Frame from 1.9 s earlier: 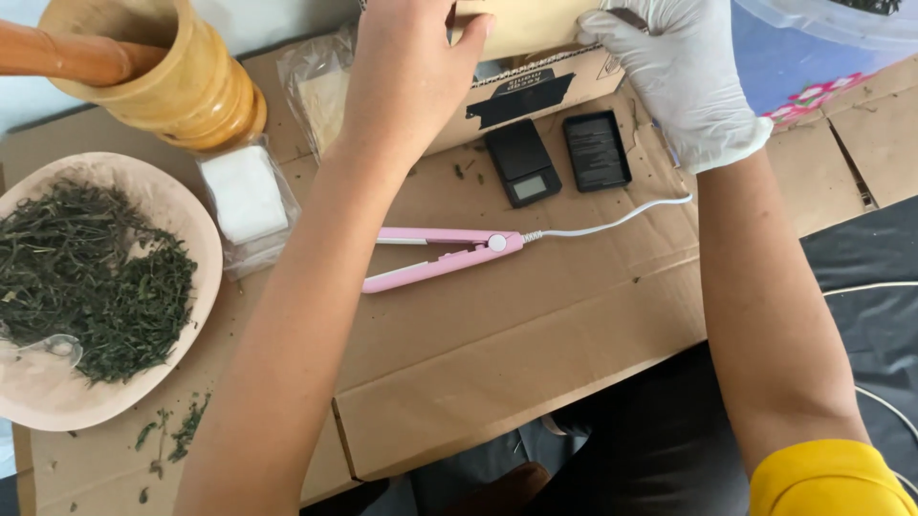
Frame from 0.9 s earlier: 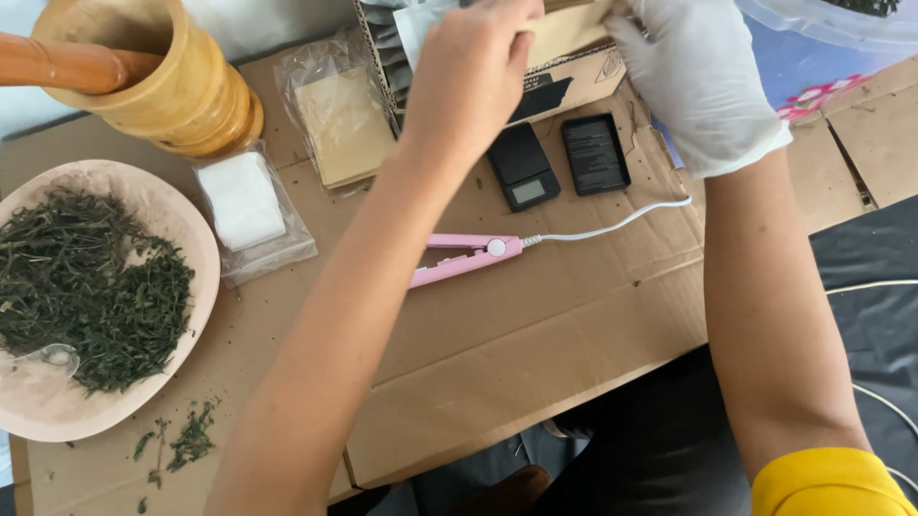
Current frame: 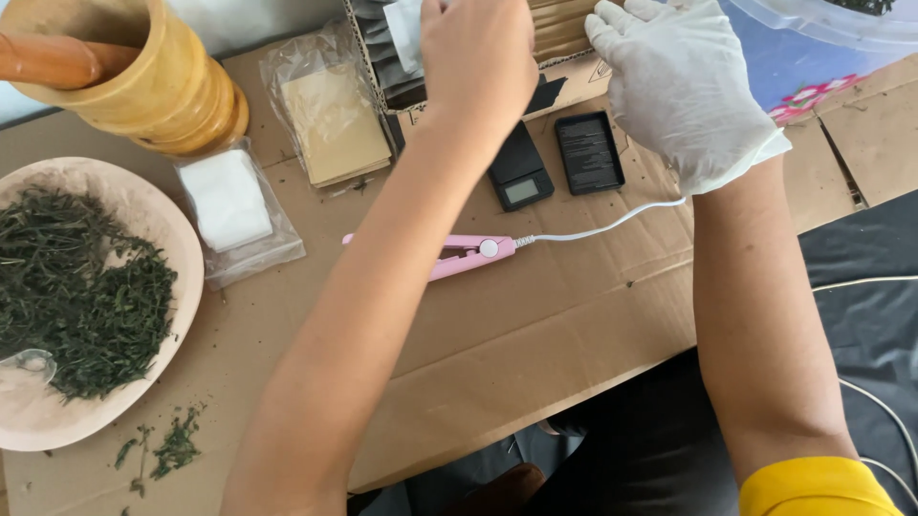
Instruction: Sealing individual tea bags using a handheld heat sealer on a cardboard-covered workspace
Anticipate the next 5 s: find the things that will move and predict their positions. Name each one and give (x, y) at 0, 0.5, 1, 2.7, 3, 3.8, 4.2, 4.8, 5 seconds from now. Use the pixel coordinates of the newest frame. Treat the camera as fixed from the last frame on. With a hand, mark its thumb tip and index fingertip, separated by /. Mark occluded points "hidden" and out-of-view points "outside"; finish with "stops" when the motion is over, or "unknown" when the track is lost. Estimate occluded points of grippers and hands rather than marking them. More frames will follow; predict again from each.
white filled tea bag: (404, 32) (404, 32) (404, 32) (404, 32) (404, 32) (404, 32) (425, 36) (319, 140) (312, 173)
left hand: (496, 46)/(514, 62) (568, 68)/(540, 23) (543, 103)/(529, 11) (484, 139)/(468, 73) (341, 173)/(337, 133) (273, 204)/(257, 168) (279, 202)/(273, 166) (284, 205)/(265, 166) (318, 205)/(305, 184)
right hand: (630, 61)/(592, 21) (585, 70)/(572, 10) outside unknown

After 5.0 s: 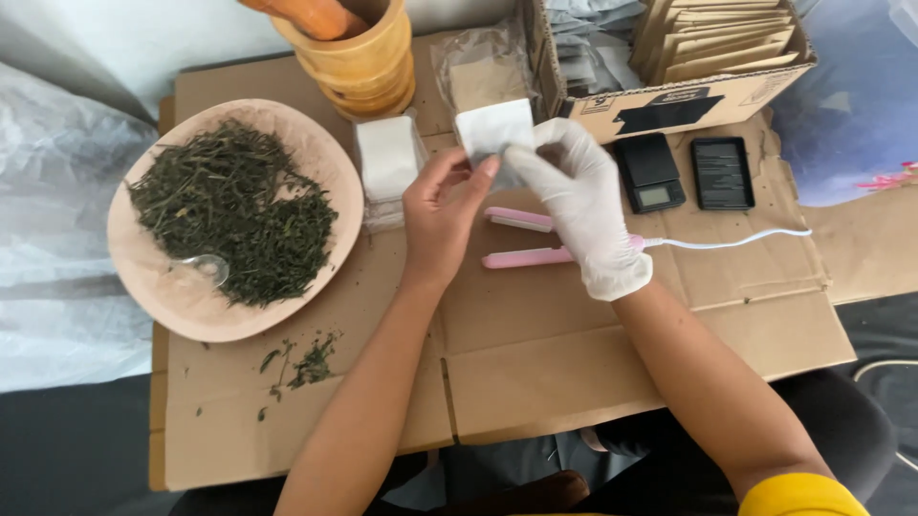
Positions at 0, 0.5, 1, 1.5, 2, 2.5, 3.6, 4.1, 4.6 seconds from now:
pink handheld heat sealer: (534, 241) (534, 241) (534, 241) (534, 241) (534, 241) (520, 231) (533, 191) (533, 187) (549, 178)
white filled tea bag: (496, 139) (482, 160) (501, 182) (513, 174) (511, 175) (436, 139) (520, 221) (527, 224) (538, 218)
left hand: (498, 167)/(489, 147) (471, 152)/(454, 122) (486, 164)/(482, 156) (410, 137)/(416, 134) (501, 184)/(494, 158) (418, 143)/(418, 136) (531, 211)/(528, 213) (540, 206)/(530, 222) (553, 197)/(540, 224)
right hand: (500, 158)/(516, 145) (469, 194)/(481, 177) (517, 163)/(520, 154) (527, 158)/(532, 148) (531, 157)/(533, 148) (510, 265)/(508, 197) (533, 164)/(536, 178) (549, 155)/(567, 192) (575, 144)/(580, 187)

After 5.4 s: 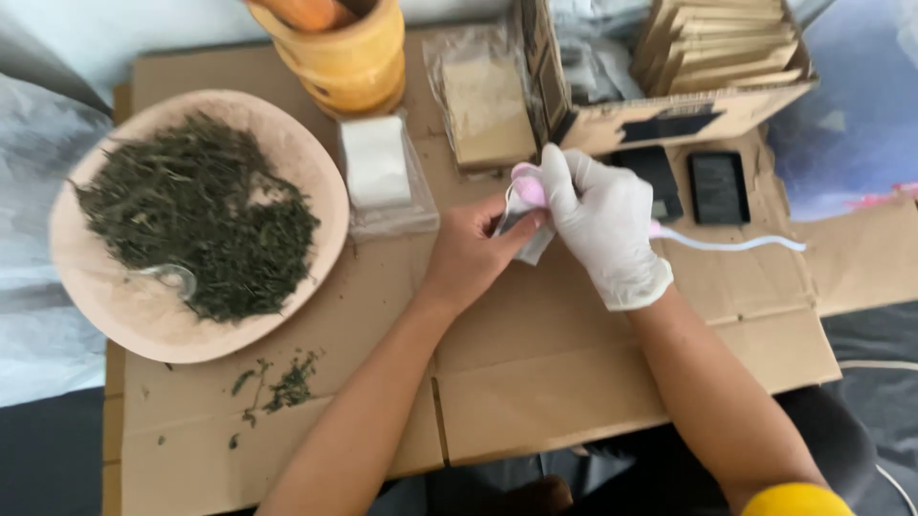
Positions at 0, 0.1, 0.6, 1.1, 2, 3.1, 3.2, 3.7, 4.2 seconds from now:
pink handheld heat sealer: (534, 189) (535, 187) (540, 192) (543, 187) (617, 157) (568, 186) (567, 186) (570, 191) (571, 197)
white filled tea bag: (529, 232) (528, 228) (535, 222) (535, 222) (412, 155) (504, 210) stops
left hand: (536, 216)/(533, 220) (540, 219)/(533, 228) (522, 205)/(522, 196) (521, 198)/(519, 184) (380, 164)/(381, 162) (482, 195)/(479, 188) stops
right hand: (543, 157)/(542, 178) (548, 165)/(551, 194) (554, 165)/(566, 195) (573, 154)/(578, 204) (659, 122)/(634, 166) (532, 218)/(548, 148) (534, 211)/(548, 150) (528, 197)/(550, 164) (532, 194)/(551, 177)

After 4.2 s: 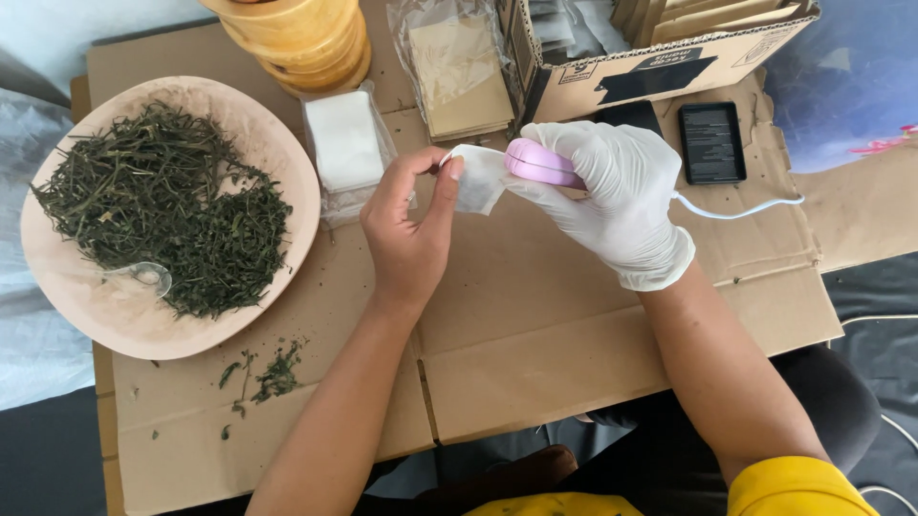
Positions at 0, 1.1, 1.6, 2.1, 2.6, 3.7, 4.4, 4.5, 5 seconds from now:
pink handheld heat sealer: (545, 163) (545, 167) (545, 168) (545, 169) (545, 170) (591, 202) (648, 225) stops
right hand: (506, 164)/(526, 143) (503, 157)/(547, 149) (499, 163)/(532, 140) (498, 161)/(536, 144) (499, 162)/(535, 144) (542, 200)/(570, 187) (599, 223)/(626, 197) (601, 222)/(631, 191) (593, 220)/(633, 201)

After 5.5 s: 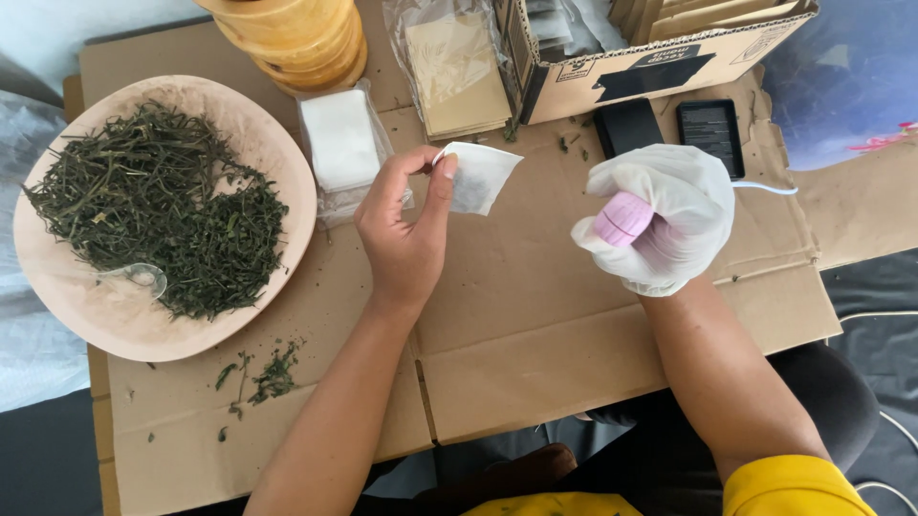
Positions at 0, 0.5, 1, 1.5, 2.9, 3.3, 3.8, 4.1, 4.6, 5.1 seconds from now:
pink handheld heat sealer: (624, 219) (546, 145) (522, 176) (515, 177) (509, 189) (512, 182) (527, 168) (545, 143) (520, 167) (538, 152)
white filled tea bag: (479, 178) (470, 176) (482, 199) (485, 212) (485, 230) (489, 223) (500, 208) (493, 196) (503, 220) (497, 200)
left hand: (446, 161)/(446, 161) (441, 165)/(439, 161) (470, 177)/(467, 168) (491, 205)/(488, 213) (507, 222)/(489, 246) (505, 213)/(493, 234) (512, 199)/(495, 227) (514, 186)/(491, 225) (511, 207)/(494, 233) (508, 192)/(497, 225)
right hand: (565, 227)/(598, 183) (503, 171)/(522, 110) (492, 184)/(496, 157) (476, 189)/(488, 157) (483, 203)/(498, 168) (486, 206)/(497, 162) (490, 175)/(505, 147) (517, 157)/(526, 127) (489, 173)/(501, 160) (521, 144)/(520, 142)

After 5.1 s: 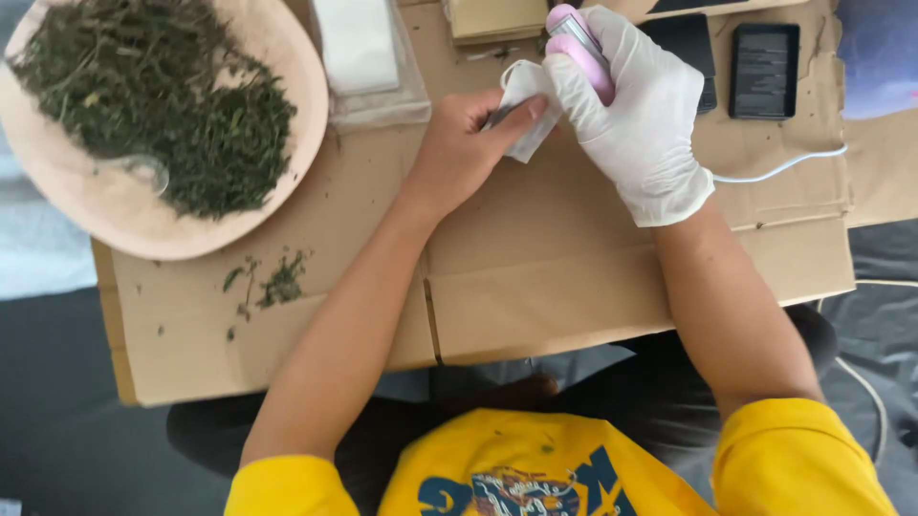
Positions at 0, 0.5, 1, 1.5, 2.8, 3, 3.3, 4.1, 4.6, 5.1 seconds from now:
pink handheld heat sealer: (581, 54) (545, 92) (551, 84) (561, 71) (554, 81) (573, 78) (585, 64) (556, 82) (575, 64) (572, 87)
white filled tea bag: (526, 112) (518, 133) (527, 137) (532, 131) (544, 129) (545, 117) (553, 101) (542, 139) (540, 110) (548, 117)
left hand: (541, 102)/(523, 141) (529, 122)/(516, 148) (541, 117)/(521, 146) (544, 108)/(520, 146) (540, 112)/(531, 129) (532, 79)/(540, 75) (521, 62)/(534, 56) (538, 110)/(536, 123) (528, 105)/(532, 100) (531, 99)/(539, 89)
right hand: (564, 41)/(561, 42) (523, 97)/(522, 59) (519, 96)/(531, 76) (522, 74)/(537, 63) (573, 41)/(590, 104) (593, 34)/(597, 89) (616, 29)/(597, 71) (573, 42)/(589, 102) (579, 36)/(571, 61) (579, 49)/(594, 92)

